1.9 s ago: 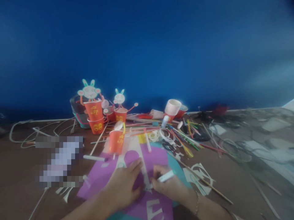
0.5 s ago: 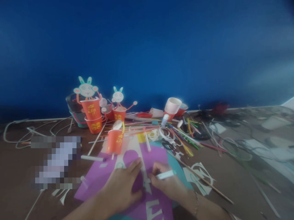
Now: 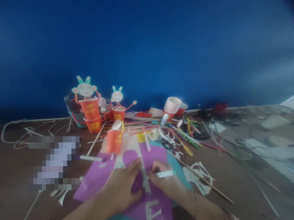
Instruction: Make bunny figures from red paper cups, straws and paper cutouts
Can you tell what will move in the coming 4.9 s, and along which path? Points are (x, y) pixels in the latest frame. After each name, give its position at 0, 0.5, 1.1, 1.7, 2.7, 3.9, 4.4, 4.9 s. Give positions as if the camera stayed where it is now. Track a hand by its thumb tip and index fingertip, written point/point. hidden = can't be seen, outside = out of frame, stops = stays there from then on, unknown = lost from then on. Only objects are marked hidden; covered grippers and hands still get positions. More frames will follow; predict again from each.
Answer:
right hand: (149, 173)/(155, 177) (149, 171)/(156, 176) (152, 173)/(158, 176) (154, 176)/(159, 177) (152, 180)/(158, 181) (151, 179)/(157, 181) (150, 176)/(156, 179) (153, 177)/(158, 179)

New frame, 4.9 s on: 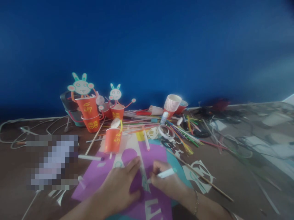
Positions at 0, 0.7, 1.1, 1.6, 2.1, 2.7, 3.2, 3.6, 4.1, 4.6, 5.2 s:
white marker with teal tip: (164, 174) (164, 175) (164, 174) (164, 173) (164, 174) (163, 171) (160, 154) (160, 162) (160, 164) stops
left hand: (136, 191)/(140, 161) (134, 193)/(140, 161) (136, 190)/(140, 161) (135, 192)/(140, 161) (136, 191)/(140, 161) (136, 191)/(140, 162) (137, 188)/(137, 157) (128, 176)/(140, 161) (130, 170)/(140, 163) stops
right hand: (152, 175)/(158, 177) (153, 178)/(158, 179) (151, 175)/(157, 177) (152, 175)/(158, 178) (151, 175)/(157, 178) (150, 168)/(158, 173) (149, 151)/(153, 158) (147, 159)/(154, 163) (148, 167)/(154, 168) (147, 165)/(154, 167) (146, 165)/(153, 168)

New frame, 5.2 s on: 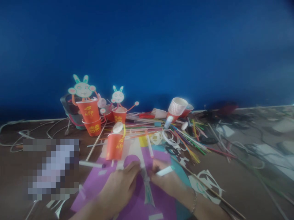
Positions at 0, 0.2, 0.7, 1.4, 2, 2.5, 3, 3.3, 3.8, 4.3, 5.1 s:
right hand: (149, 172)/(156, 176) (148, 171)/(156, 175) (148, 170)/(155, 174) (147, 165)/(155, 170) (147, 163)/(154, 169) (148, 164)/(156, 170) (151, 165)/(157, 170) (152, 166)/(158, 170) (153, 170)/(158, 173) (153, 171)/(157, 173) (150, 169)/(156, 172)

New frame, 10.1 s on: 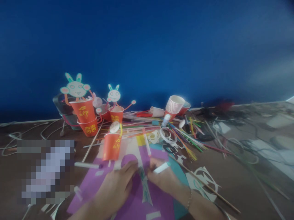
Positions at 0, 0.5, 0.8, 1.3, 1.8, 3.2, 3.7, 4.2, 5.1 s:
white marker with teal tip: (160, 169) (162, 167) (161, 168) (161, 168) (163, 168) (150, 179) (150, 193) (138, 173) (126, 151)
black-handled scissors: (170, 149) (170, 149) (170, 149) (170, 149) (170, 149) (170, 149) (170, 149) (172, 150) (176, 150)
left hand: (127, 178)/(140, 166) (127, 179)/(140, 166) (128, 179)/(140, 167) (129, 181)/(140, 167) (137, 193)/(139, 166) (125, 173)/(133, 152) (136, 191)/(137, 158) unknown
right hand: (148, 171)/(154, 173) (150, 168)/(157, 170) (151, 170)/(156, 171) (151, 166)/(157, 170) (149, 166)/(157, 169) (139, 181)/(143, 181) (136, 199)/(135, 197) (163, 147)/(158, 147) (188, 153)/(177, 151)

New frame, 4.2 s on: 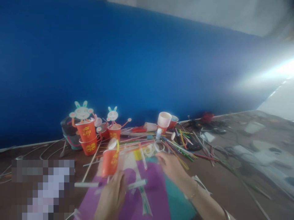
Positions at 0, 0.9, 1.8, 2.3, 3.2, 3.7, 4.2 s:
white marker with teal tip: (137, 189) (124, 168) hidden hidden hidden hidden hidden
white paper cutout with teal drawings: (138, 179) (138, 179) (138, 175) (138, 177) (136, 170) (133, 168) (127, 166)
black-handled scissors: (167, 162) (171, 162) (156, 171) (156, 166) (153, 152) (152, 154) (141, 177)
right hand: (159, 160)/(154, 161) (181, 164)/(172, 163) (159, 180)/(152, 176) (156, 180)/(149, 170) (148, 159)/(149, 150) (146, 158)/(150, 152) (136, 193)/(140, 181)

